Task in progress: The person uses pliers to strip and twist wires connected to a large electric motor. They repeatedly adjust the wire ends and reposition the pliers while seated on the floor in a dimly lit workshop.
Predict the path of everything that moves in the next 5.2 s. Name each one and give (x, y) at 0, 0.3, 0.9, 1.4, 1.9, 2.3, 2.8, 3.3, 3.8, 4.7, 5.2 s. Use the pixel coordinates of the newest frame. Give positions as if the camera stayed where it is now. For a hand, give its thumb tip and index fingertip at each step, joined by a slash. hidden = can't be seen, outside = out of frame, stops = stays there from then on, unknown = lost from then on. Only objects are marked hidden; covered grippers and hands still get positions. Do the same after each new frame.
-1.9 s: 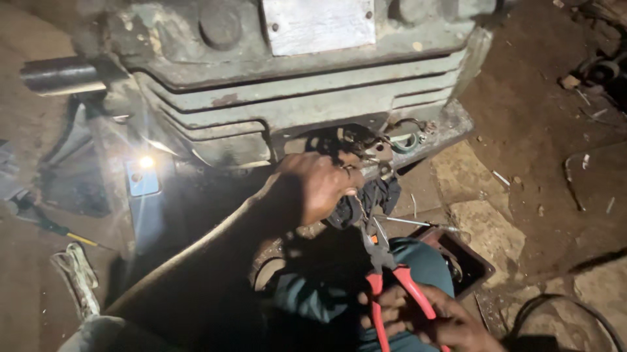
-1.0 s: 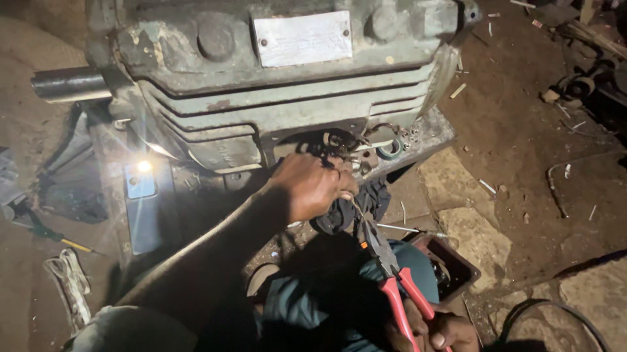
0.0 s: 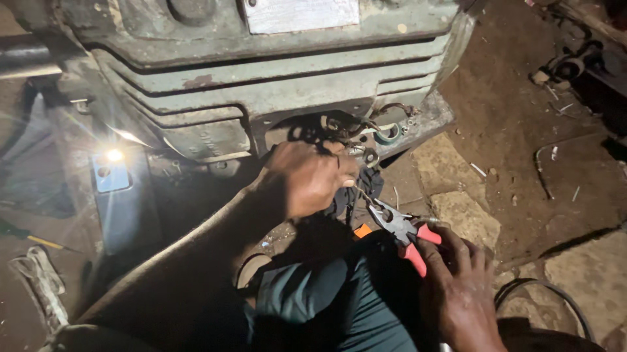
red-handled pliers: (409, 237) (413, 238) (403, 265) (429, 244) (417, 238) (418, 238) (399, 259) (416, 307) (421, 222) (398, 234) (458, 258)
left hand: (345, 178)/(359, 169) (341, 178)/(348, 177) (351, 183)/(356, 182) (356, 183)/(360, 177) (355, 181)/(357, 176) (353, 182)/(356, 177) (354, 180)/(360, 176) (361, 188)/(362, 184) (362, 175)/(364, 170) (355, 177)/(359, 170) (360, 178)/(362, 176)
right hand: (430, 280)/(419, 240) (431, 279)/(421, 247) (446, 335)/(421, 323) (455, 298)/(442, 252) (433, 277)/(426, 242) (434, 273)/(431, 241) (426, 326)/(403, 283) (435, 348)/(404, 304) (441, 261)/(431, 226) (434, 299)/(414, 268) (457, 308)/(448, 265)

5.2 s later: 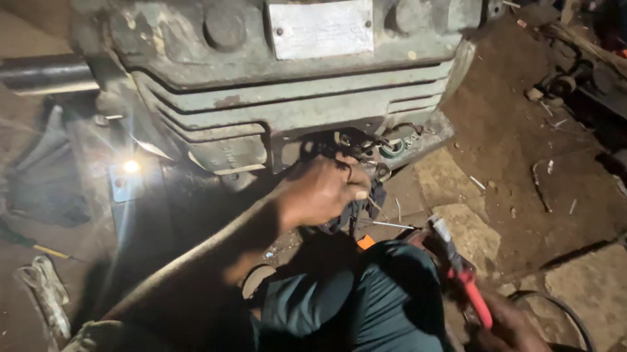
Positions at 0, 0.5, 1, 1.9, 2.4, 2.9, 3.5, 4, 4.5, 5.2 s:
red-handled pliers: (460, 271) (415, 230) (408, 249) (418, 292) (374, 250) (372, 253) (375, 261) (372, 257) (452, 262) (411, 196)
twisted motor lead wires: (369, 198) (370, 192) (367, 193) (357, 198) (341, 187) (343, 194) (344, 199) (345, 205) (369, 188) (340, 180)
left hand: (365, 191)/(367, 189) (366, 188)/(364, 185) (368, 190)/(374, 186) (356, 195)/(366, 182) (367, 213)/(366, 216) (355, 230)/(365, 231) (376, 264)/(382, 257) (334, 211)/(351, 189) (373, 187)/(346, 184) (328, 185)/(316, 173)
right hand: (460, 321)/(451, 278) (432, 266)/(423, 232) (428, 308)/(419, 263) (444, 351)/(415, 337) (383, 324)/(364, 298) (381, 326)/(363, 306) (382, 331)/(367, 311) (379, 330)/(363, 309) (448, 311)/(443, 266) (376, 233)/(377, 218)

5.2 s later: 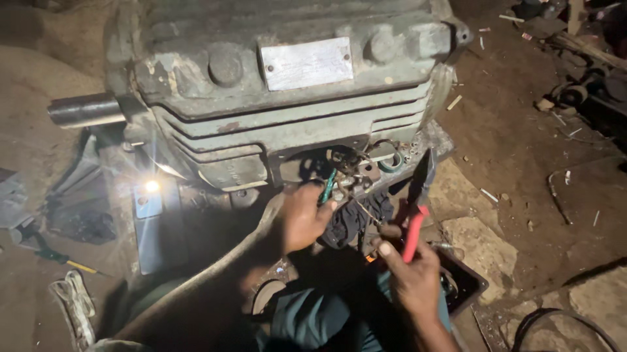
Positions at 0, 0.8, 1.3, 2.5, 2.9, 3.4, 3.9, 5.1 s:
red-handled pliers: (417, 210) (378, 209) (366, 198) (384, 201) (386, 206) (375, 210) (374, 208) (386, 219)
twisted motor lead wires: (348, 196) (336, 185) (329, 175) (334, 173) (340, 184) (335, 190) (334, 186) (337, 200)
left hand: (336, 201)/(324, 190) (329, 203)/(314, 184) (331, 148)/(330, 162) (336, 175)/(345, 178) (342, 187)/(352, 197) (328, 163)/(341, 163) (334, 168)/(341, 175) (342, 203)/(353, 209)
right hand: (384, 247)/(385, 232) (350, 231)/(353, 220) (342, 220)/(346, 212) (357, 218)/(363, 209) (358, 222)/(364, 214) (349, 227)/(355, 224) (349, 225)/(354, 221) (357, 238)/(358, 229)

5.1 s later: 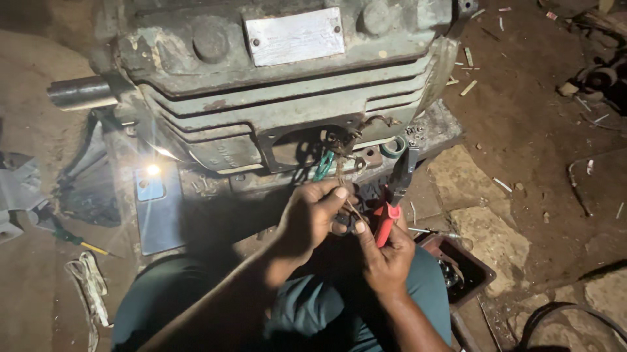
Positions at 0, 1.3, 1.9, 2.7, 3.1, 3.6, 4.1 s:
red-handled pliers: (391, 205) (406, 203) (406, 207) (405, 211) (392, 208) (406, 211) (440, 255)
twisted motor lead wires: (342, 186) (333, 192) (333, 195) (339, 199) (336, 199) (348, 202) (375, 203)
left hand: (345, 188)/(357, 195) (333, 200)/(346, 216) (338, 219)/(352, 213) (342, 239)/(346, 241) (349, 233)/(324, 231) (332, 205)/(347, 195) (356, 200)/(361, 199)
right hand: (360, 225)/(362, 215) (375, 223)/(374, 213) (373, 228)/(372, 218) (378, 244)/(376, 224) (373, 250)/(366, 226) (385, 257)/(386, 222) (454, 298)/(450, 256)

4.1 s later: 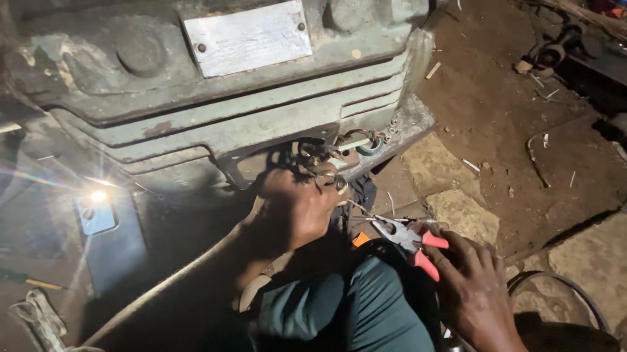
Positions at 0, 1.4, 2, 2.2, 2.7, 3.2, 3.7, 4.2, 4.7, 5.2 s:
red-handled pliers: (417, 244) (410, 249) (423, 253) (413, 243) (433, 213) (433, 204) (434, 199) (455, 213) (454, 216) (441, 246)
twisted motor lead wires: (351, 201) (353, 199) (356, 206) (364, 206) (372, 184) (370, 189) (364, 195) (359, 199) stops
left hand: (330, 200)/(336, 199) (332, 201)/(345, 195) (339, 196)/(346, 195) (336, 206)/(352, 203) (359, 187)/(343, 188) (357, 190)/(345, 190) (344, 196)/(344, 188) (337, 200)/(343, 194) (335, 194)/(348, 189) (328, 201)/(347, 196)
right hand: (433, 286)/(427, 245) (446, 308)/(422, 273) (445, 301)/(419, 253) (437, 283)/(420, 244) (457, 244)/(444, 216) (467, 221)/(449, 204) (497, 223)/(481, 198) (500, 237)/(491, 210) (506, 245)/(493, 223) (506, 291)/(467, 262)

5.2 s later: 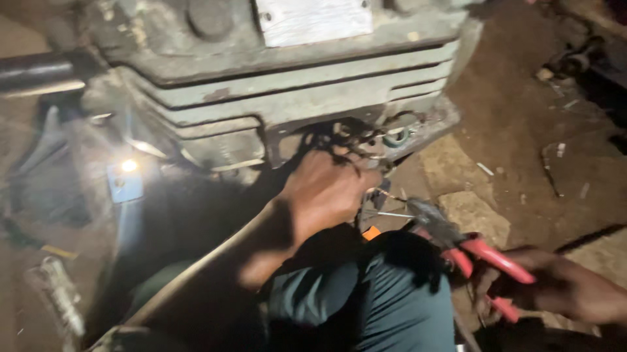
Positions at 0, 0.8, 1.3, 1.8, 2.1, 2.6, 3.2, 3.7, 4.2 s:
red-handled pliers: (458, 244) (464, 210) (463, 204) (437, 239) (433, 265) (365, 245) (366, 238) (366, 242) (353, 252)
twisted motor lead wires: (380, 191) (381, 187) (381, 186) (377, 189) (378, 185) (344, 181) (343, 182) (347, 184) (343, 193)
left hand: (351, 191)/(369, 187) (352, 183)/(372, 180) (348, 182)/(373, 178) (352, 188)/(376, 183) (352, 188)/(366, 177) (315, 174)/(343, 167) (323, 176)/(345, 171) (318, 179)/(341, 173) (327, 188)/(341, 182)
right hand: (522, 292)/(482, 262) (518, 242)/(508, 219) (523, 241)/(507, 208) (495, 292)/(471, 274) (492, 336)/(447, 304) (417, 312)/(377, 293) (414, 301)/(374, 287) (395, 322)/(385, 299) (385, 334)/(342, 284)

